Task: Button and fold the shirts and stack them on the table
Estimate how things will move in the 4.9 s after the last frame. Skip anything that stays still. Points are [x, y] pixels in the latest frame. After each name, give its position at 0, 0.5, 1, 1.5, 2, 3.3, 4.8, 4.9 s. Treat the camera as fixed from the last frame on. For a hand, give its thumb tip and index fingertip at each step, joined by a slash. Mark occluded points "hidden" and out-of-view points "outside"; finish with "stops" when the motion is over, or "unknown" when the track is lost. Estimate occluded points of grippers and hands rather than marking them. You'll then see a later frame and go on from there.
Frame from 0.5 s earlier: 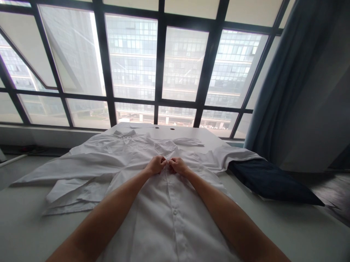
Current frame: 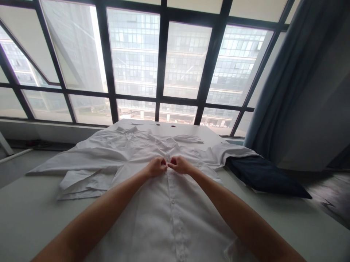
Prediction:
white button-up shirt: [170, 191] [173, 197] [173, 200] [172, 200] [172, 200] [169, 200] [170, 202] [169, 199]
right hand: [167, 166]/[170, 167] [168, 179]/[171, 181] [172, 177]/[171, 182] [172, 178]/[169, 181] [169, 178]/[170, 179] [169, 162]/[170, 163] [179, 167]/[184, 167] [175, 161]/[178, 161]

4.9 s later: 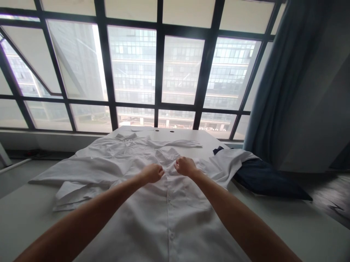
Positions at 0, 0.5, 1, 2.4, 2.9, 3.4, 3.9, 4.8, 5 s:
white button-up shirt: [168, 205] [168, 192] stops
left hand: [164, 172]/[160, 177] [158, 154]/[163, 152] [158, 156]/[161, 159] [161, 151]/[159, 151] [158, 149]/[159, 146] [157, 153]/[159, 142] [157, 152]/[159, 145] [161, 154]/[163, 153] [161, 156]/[164, 151]
right hand: [174, 166]/[177, 166] [168, 160]/[161, 150] [171, 158]/[165, 149] [176, 154]/[181, 158] [182, 160]/[180, 159] [181, 159]/[181, 155] [184, 153]/[182, 148] [165, 155]/[166, 157] [165, 159]/[167, 161]

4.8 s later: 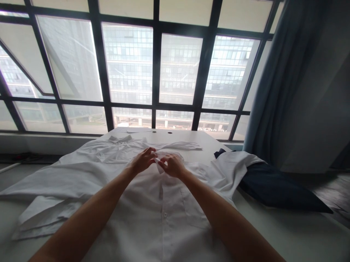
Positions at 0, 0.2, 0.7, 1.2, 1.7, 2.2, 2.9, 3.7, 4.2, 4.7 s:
left hand: [156, 160]/[158, 158] [156, 162]/[159, 156] [153, 161]/[154, 157] [153, 154]/[152, 155] [151, 157]/[151, 157] [148, 157]/[152, 159] [158, 157]/[159, 158] [172, 169]/[171, 169] stops
right hand: [161, 162]/[162, 163] [161, 165]/[162, 168] [164, 167]/[163, 165] [160, 161]/[162, 167] [163, 165]/[163, 164] [174, 158]/[175, 154] [179, 157]/[178, 153] [180, 159]/[177, 151] [181, 157]/[179, 151] [181, 159]/[176, 161]

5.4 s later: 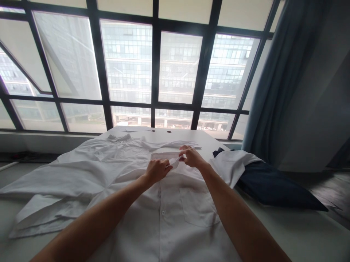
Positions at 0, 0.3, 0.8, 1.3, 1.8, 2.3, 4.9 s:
white button-up shirt: [162, 205] [161, 205] [162, 205] [161, 204] [162, 197] [163, 185] [165, 207]
left hand: [172, 166]/[168, 167] [161, 160]/[164, 157] [163, 167]/[158, 162] [146, 161]/[144, 162] [134, 147]/[131, 148] [144, 139]/[143, 136] [139, 184]/[143, 185]
right hand: [180, 159]/[178, 157] [184, 159]/[179, 157] [173, 160]/[172, 158] [188, 164]/[189, 162] [194, 153]/[195, 154] [187, 138]/[189, 133] unknown

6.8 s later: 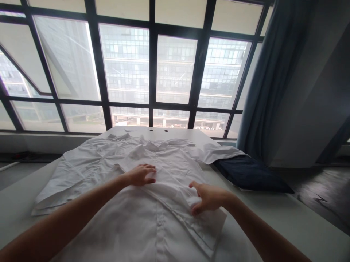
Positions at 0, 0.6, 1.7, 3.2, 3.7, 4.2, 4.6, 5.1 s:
white button-up shirt: [160, 194] [161, 197] [161, 194] [160, 177] [160, 178] [159, 171] [159, 176] [157, 187]
left hand: [154, 180]/[156, 173] [174, 210]/[171, 212] [189, 242]/[183, 238] [142, 146]/[139, 146] [139, 146]/[137, 146] unknown
right hand: [194, 216]/[189, 187] [196, 203]/[195, 194] [192, 202]/[189, 197] [149, 201]/[145, 184] [153, 206]/[146, 186] [154, 206]/[147, 189] [153, 202]/[146, 183] [151, 205]/[148, 179]

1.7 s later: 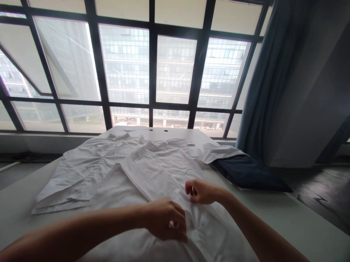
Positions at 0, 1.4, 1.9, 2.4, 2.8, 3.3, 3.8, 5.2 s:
white button-up shirt: [160, 193] [160, 176] [160, 177] [159, 171] [158, 175] [156, 186] [154, 190] [153, 194]
left hand: [187, 240]/[181, 236] [141, 146]/[139, 146] [138, 146]/[137, 146] unknown
right hand: [191, 201]/[188, 196] [149, 200]/[144, 183] [152, 204]/[146, 185] [153, 204]/[146, 188] [152, 200]/[146, 182] [150, 204]/[147, 179] [157, 224]/[152, 189] [201, 147]/[208, 142]

